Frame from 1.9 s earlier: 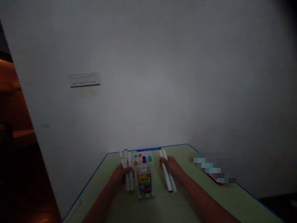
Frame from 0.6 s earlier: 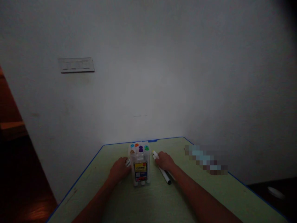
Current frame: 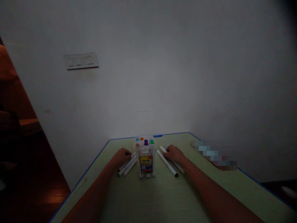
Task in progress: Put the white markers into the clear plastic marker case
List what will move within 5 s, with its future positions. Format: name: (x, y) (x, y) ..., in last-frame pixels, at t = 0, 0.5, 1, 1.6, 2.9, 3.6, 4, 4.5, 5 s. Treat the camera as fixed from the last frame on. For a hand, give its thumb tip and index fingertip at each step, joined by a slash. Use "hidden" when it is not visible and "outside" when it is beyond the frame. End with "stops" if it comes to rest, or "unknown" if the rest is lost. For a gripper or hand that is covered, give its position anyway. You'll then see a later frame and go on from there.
white marker with purple ends: (125, 164) (126, 149) (126, 151) (126, 162) (121, 148) (139, 132) hidden hidden hidden
white marker with dark green ends: (126, 167) (126, 167) (126, 167) (126, 167) (126, 167) (126, 167) (126, 167) (134, 157) (130, 152)
left hand: (131, 157)/(130, 161) (126, 145)/(126, 147) (129, 144)/(129, 148) (129, 157)/(129, 155) (122, 142)/(121, 143) (140, 130)/(138, 121) (139, 138)/(140, 140) (137, 167)/(136, 165) (131, 154)/(133, 155)

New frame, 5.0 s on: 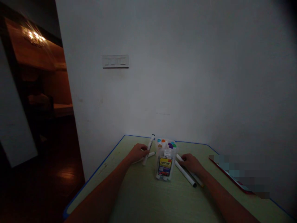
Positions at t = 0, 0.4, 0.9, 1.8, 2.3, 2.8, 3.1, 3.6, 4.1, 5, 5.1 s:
white marker with dark green ends: (148, 150) (149, 150) (148, 145) (171, 137) (170, 144) hidden hidden hidden hidden hidden hidden
white marker with bright green ends: (143, 159) (143, 159) (143, 159) (143, 159) (143, 159) (143, 159) (146, 157) (151, 142) (156, 123) (216, 116) (214, 115)
left hand: (148, 152)/(149, 153) (150, 154)/(151, 153) (150, 148)/(150, 147) (171, 142)/(169, 129) (170, 142)/(167, 145) (147, 146)/(146, 146) (145, 157)/(143, 159) (147, 143)/(145, 142) (150, 129)/(140, 121) (173, 122)/(167, 112) (171, 120)/(164, 112)

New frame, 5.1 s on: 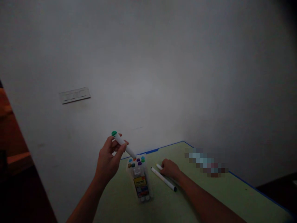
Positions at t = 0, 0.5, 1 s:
white marker with bright green ends: (124, 145) (120, 173) (117, 190)
left hand: (125, 144)/(120, 137) (123, 161)/(124, 163) (127, 178)/(128, 171)
right hand: (163, 171)/(163, 168) (160, 167)/(160, 163) (143, 190)/(141, 177)

